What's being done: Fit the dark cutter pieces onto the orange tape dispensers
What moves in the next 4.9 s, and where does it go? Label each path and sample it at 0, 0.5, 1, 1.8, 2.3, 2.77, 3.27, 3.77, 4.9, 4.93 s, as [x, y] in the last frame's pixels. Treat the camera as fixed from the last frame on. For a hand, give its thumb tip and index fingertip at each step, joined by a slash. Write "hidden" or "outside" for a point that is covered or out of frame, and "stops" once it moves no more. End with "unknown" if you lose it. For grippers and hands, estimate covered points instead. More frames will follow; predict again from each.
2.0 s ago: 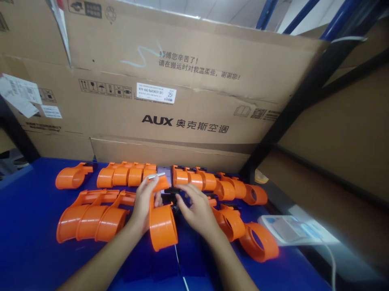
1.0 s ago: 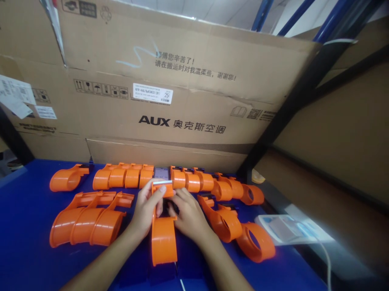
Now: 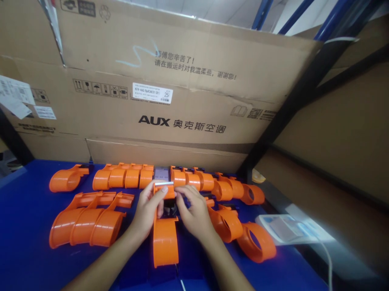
orange tape dispenser: [165, 238] [170, 248] [166, 247] [162, 243] [157, 237] [158, 238] [159, 230] [171, 212] [80, 175] [80, 174]
silver cutter blade: [164, 184] [174, 192] [173, 192] [179, 188] [175, 195] [172, 202] [168, 209] hidden [167, 210] [167, 210]
left hand: [167, 186]/[167, 189] [178, 197]/[171, 194] [174, 197]/[167, 192] [170, 192]/[163, 189] [161, 185]/[156, 184] [162, 187]/[158, 185] [155, 180]/[153, 185] [154, 185]/[150, 169] [82, 178]/[86, 163] [83, 177]/[87, 163]
right hand: [179, 194]/[173, 193] [178, 194]/[175, 193] [179, 194]/[178, 193] [184, 190]/[185, 190] [178, 194]/[177, 197] [174, 206]/[170, 206] [174, 201]/[169, 199] [179, 199]/[174, 199] [188, 192]/[178, 191] [189, 192]/[179, 191]

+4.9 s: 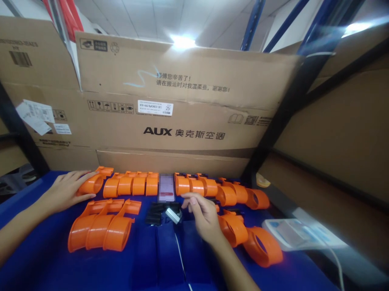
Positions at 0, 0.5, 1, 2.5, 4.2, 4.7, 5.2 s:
orange tape dispenser: hidden [79, 190] [77, 174] [173, 238] hidden [149, 227] [160, 236]
small dark blue plastic piece: hidden hidden hidden hidden hidden [156, 185] [163, 193]
left hand: [94, 186]/[97, 173] [87, 191]/[95, 174] [77, 178]/[81, 164] [172, 197]/[171, 187] unknown
right hand: [192, 197]/[182, 197] [192, 197]/[182, 200] [190, 198]/[182, 203] [179, 209]/[177, 211] [187, 198]/[183, 195] [170, 216]/[165, 212] [177, 206]/[171, 202]

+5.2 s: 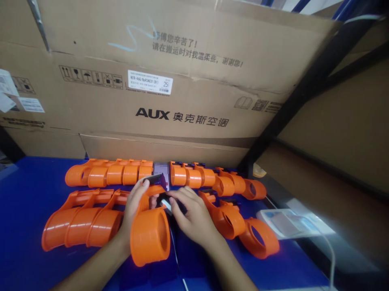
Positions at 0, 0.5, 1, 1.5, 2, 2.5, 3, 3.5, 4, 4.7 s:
orange tape dispenser: [154, 236] [168, 248] [166, 251] [165, 250] [161, 243] [167, 244] [166, 245] [164, 247] stops
small dark blue plastic piece: [157, 184] [166, 192] [174, 201] [174, 201] hidden hidden hidden hidden [175, 202] [175, 203]
right hand: [173, 198]/[166, 193] [174, 200]/[170, 182] [172, 203]/[167, 188] [172, 205]/[166, 194] [175, 206]/[167, 184] [176, 204]/[168, 183] [176, 204]/[168, 183] [173, 203]/[171, 187] [176, 207]/[170, 195] [177, 207]/[170, 192]

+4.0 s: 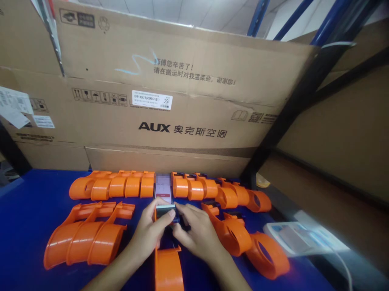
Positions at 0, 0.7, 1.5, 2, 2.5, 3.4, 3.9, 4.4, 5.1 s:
orange tape dispenser: [168, 267] [167, 267] [161, 264] [162, 261] [163, 261] [164, 266] [164, 265] [155, 260] [156, 261]
silver cutter blade: [165, 206] [165, 206] [161, 203] [155, 198] [156, 198] [163, 203] [163, 204] [157, 195] [159, 196]
black roller: [164, 212] [164, 212] [160, 209] [156, 203] [157, 203] [162, 209] [164, 209] [177, 199] hidden
small dark blue plastic piece: [176, 215] [177, 216] [194, 197] hidden hidden hidden hidden hidden hidden
left hand: [174, 208]/[171, 211] [173, 208]/[171, 210] [169, 205]/[168, 205] [163, 197]/[162, 201] [164, 198]/[163, 201] [170, 206]/[169, 203] [169, 205]/[170, 204] [152, 189]/[163, 211] [155, 192]/[160, 206]
right hand: [178, 221]/[172, 207] [179, 220]/[171, 205] [195, 198]/[189, 193] [181, 208]/[177, 206] [181, 210]/[170, 207] [179, 213]/[173, 203] [177, 215]/[171, 207] [184, 203]/[180, 196] [175, 215]/[166, 209]

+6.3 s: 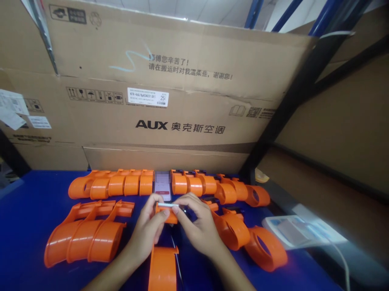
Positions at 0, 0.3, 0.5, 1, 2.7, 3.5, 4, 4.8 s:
orange tape dispenser: [163, 265] [161, 264] [160, 263] [156, 261] [159, 243] [163, 220] [111, 222] [44, 224]
silver cutter blade: [168, 205] [169, 204] [170, 203] [185, 196] hidden [179, 214] stops
left hand: [168, 206]/[165, 206] [166, 203]/[163, 203] [165, 204]/[162, 203] [160, 200]/[156, 202] [146, 187]/[148, 197] [157, 230]/[162, 200] unknown
right hand: [175, 205]/[174, 207] [177, 203]/[175, 206] [177, 203]/[176, 205] [192, 195]/[192, 201] [173, 270]/[161, 210] [179, 217]/[178, 192] [190, 190]/[191, 175] [188, 190]/[190, 176]

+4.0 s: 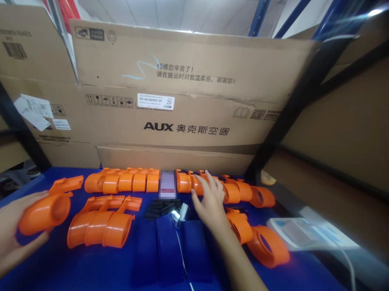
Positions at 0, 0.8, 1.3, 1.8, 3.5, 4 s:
orange tape dispenser: [125, 211] [67, 211] [63, 211] stops
orange tape dispenser: [184, 183] [184, 183] [184, 183] [184, 183] hidden [173, 231]
right hand: [195, 188]/[196, 175] [192, 188]/[194, 175] [193, 190]/[193, 178] [191, 185]/[189, 170] [188, 194]/[187, 182] [179, 198]/[179, 203]

